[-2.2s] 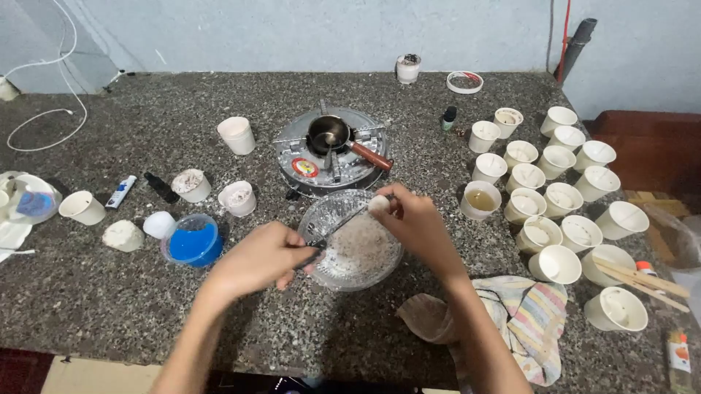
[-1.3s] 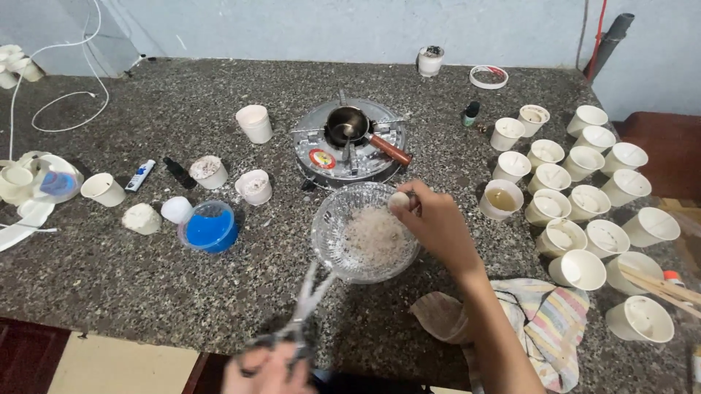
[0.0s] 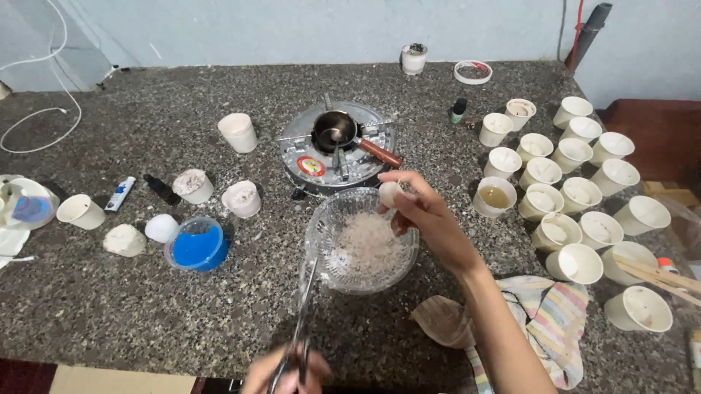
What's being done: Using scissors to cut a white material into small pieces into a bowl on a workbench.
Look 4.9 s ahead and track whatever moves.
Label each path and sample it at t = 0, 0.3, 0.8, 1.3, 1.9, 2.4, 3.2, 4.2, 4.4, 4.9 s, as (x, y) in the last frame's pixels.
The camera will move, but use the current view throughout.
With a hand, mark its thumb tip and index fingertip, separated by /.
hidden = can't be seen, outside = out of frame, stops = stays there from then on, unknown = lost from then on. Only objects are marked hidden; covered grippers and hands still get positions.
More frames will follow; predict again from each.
black-handled scissors: (300, 326) (330, 245) (359, 214) (358, 221) (352, 224) (351, 224) (345, 232) (357, 235) (360, 235) (357, 240)
small white wax candle with wick: (390, 194) (372, 205) (393, 185) (385, 189) (389, 189) (386, 197) (389, 188) (388, 204) (392, 207) (398, 207)
left hand: (300, 358)/(325, 355) (332, 276)/(330, 280) (356, 251)/(345, 249) (353, 257)/(339, 249) (339, 253)/(331, 240) (341, 258)/(330, 244) (331, 267)/(320, 259) (348, 280)/(327, 247) (349, 280)/(328, 245) (342, 281)/(331, 262)
right hand: (395, 195)/(380, 184) (375, 211)/(366, 195) (385, 196)/(387, 180) (382, 197)/(380, 183) (401, 184)/(386, 180) (383, 201)/(383, 183) (384, 197)/(387, 163) (416, 178)/(376, 215) (416, 182)/(379, 207) (419, 181)/(386, 207)

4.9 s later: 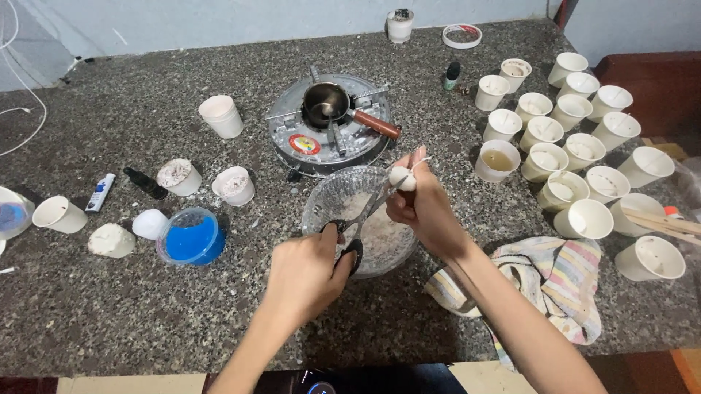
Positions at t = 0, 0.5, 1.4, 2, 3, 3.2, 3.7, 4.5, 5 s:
small white wax candle with wick: (402, 178) (392, 172) (389, 168) (383, 174) (386, 170) (390, 167) stops
left hand: (349, 262)/(335, 244) (342, 252)/(324, 264) (349, 254)/(337, 255) (345, 256)/(337, 254) (348, 260)/(340, 255) (348, 256)/(336, 261) (343, 250)/(331, 269) (349, 255)/(331, 262) (349, 252)/(334, 262)
right hand: (423, 148)/(389, 179) (387, 177)/(372, 160) (386, 169)/(375, 155) (380, 179)/(368, 168) (382, 176)/(371, 159) (388, 174)/(376, 158) stops

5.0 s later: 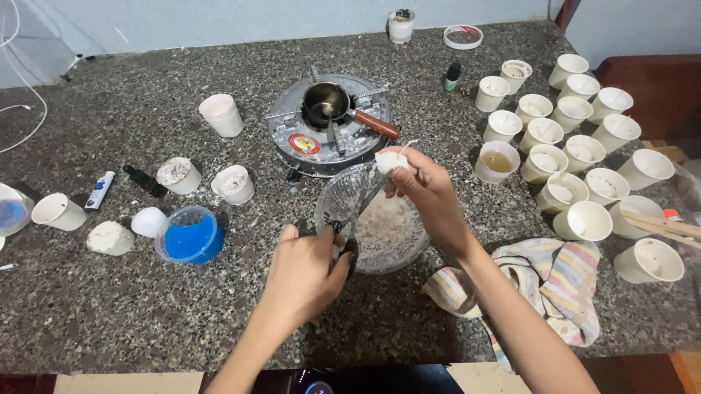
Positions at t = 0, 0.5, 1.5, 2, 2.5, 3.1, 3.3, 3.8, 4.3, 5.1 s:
small white wax candle with wick: (390, 164) (373, 174) (388, 167) (374, 174) (382, 170) (380, 170) (375, 172) (384, 171) (377, 173) (376, 178)
right hand: (391, 169)/(377, 162) (380, 183)/(360, 179) (402, 156)/(383, 188) (380, 179)/(362, 166) (384, 178)/(372, 171) (385, 178)/(364, 168) (384, 185)/(370, 192) (386, 179)/(367, 168) (381, 186)/(361, 152) (382, 188)/(374, 203)

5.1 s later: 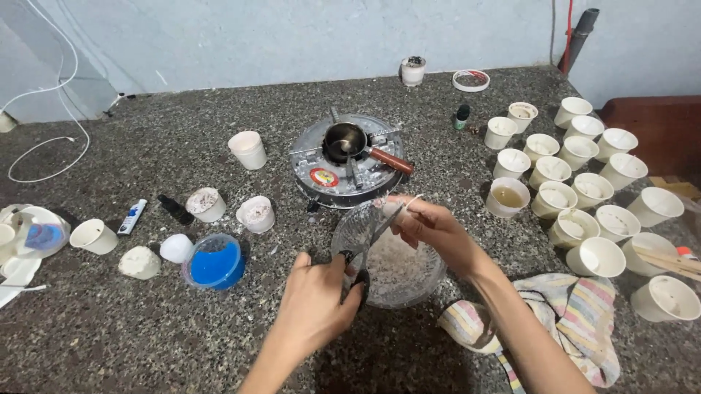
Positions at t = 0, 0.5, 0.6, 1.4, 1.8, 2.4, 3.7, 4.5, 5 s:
small white wax candle with wick: (393, 211) (401, 211) (401, 211) (407, 202) (403, 204) (408, 201) (406, 209) (405, 210) (400, 210)
left hand: (361, 284)/(343, 290) (351, 280)/(339, 301) (352, 278)/(339, 299) (351, 280)/(339, 303) (361, 285)/(345, 288) (356, 284)/(342, 306) (354, 282)/(336, 306) (356, 283)/(340, 305) (359, 285)/(344, 304)
right hand: (399, 221)/(391, 235) (402, 221)/(414, 243) (401, 222)/(418, 242) (409, 219)/(415, 233) (399, 226)/(393, 199) (393, 224)/(402, 187) (386, 235)/(405, 205) (386, 236)/(401, 205) (386, 233)/(393, 201)

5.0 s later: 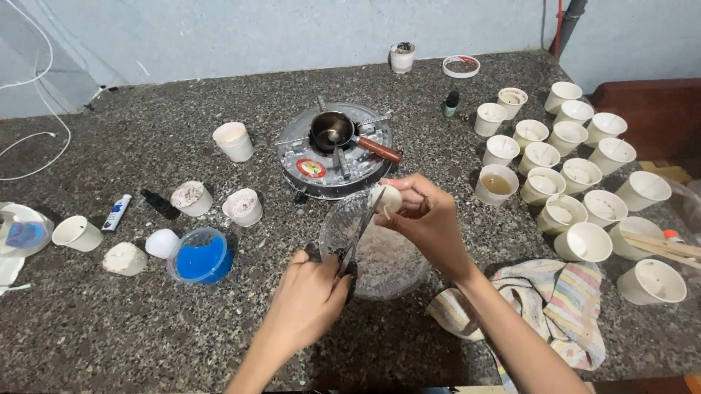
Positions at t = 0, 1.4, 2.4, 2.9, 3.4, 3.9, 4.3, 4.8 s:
right hand: (372, 222)/(380, 190) (381, 209)/(381, 184) (381, 206)/(388, 197) (380, 208)/(385, 195) (386, 203)/(388, 191) (381, 210)/(378, 197) (381, 209)/(380, 196) (386, 203)/(385, 189)

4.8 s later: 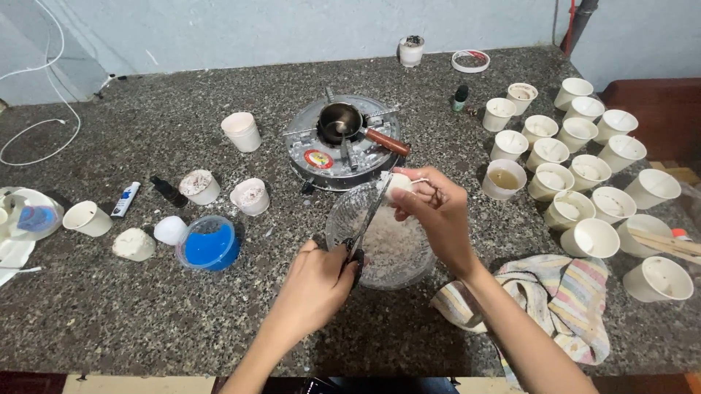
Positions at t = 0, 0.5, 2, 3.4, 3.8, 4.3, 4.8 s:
left hand: (353, 265)/(333, 285) (355, 267)/(332, 286) (343, 260)/(329, 285) (355, 276)/(346, 277) (351, 268)/(330, 284) (354, 265)/(339, 286) (348, 264)/(333, 287)

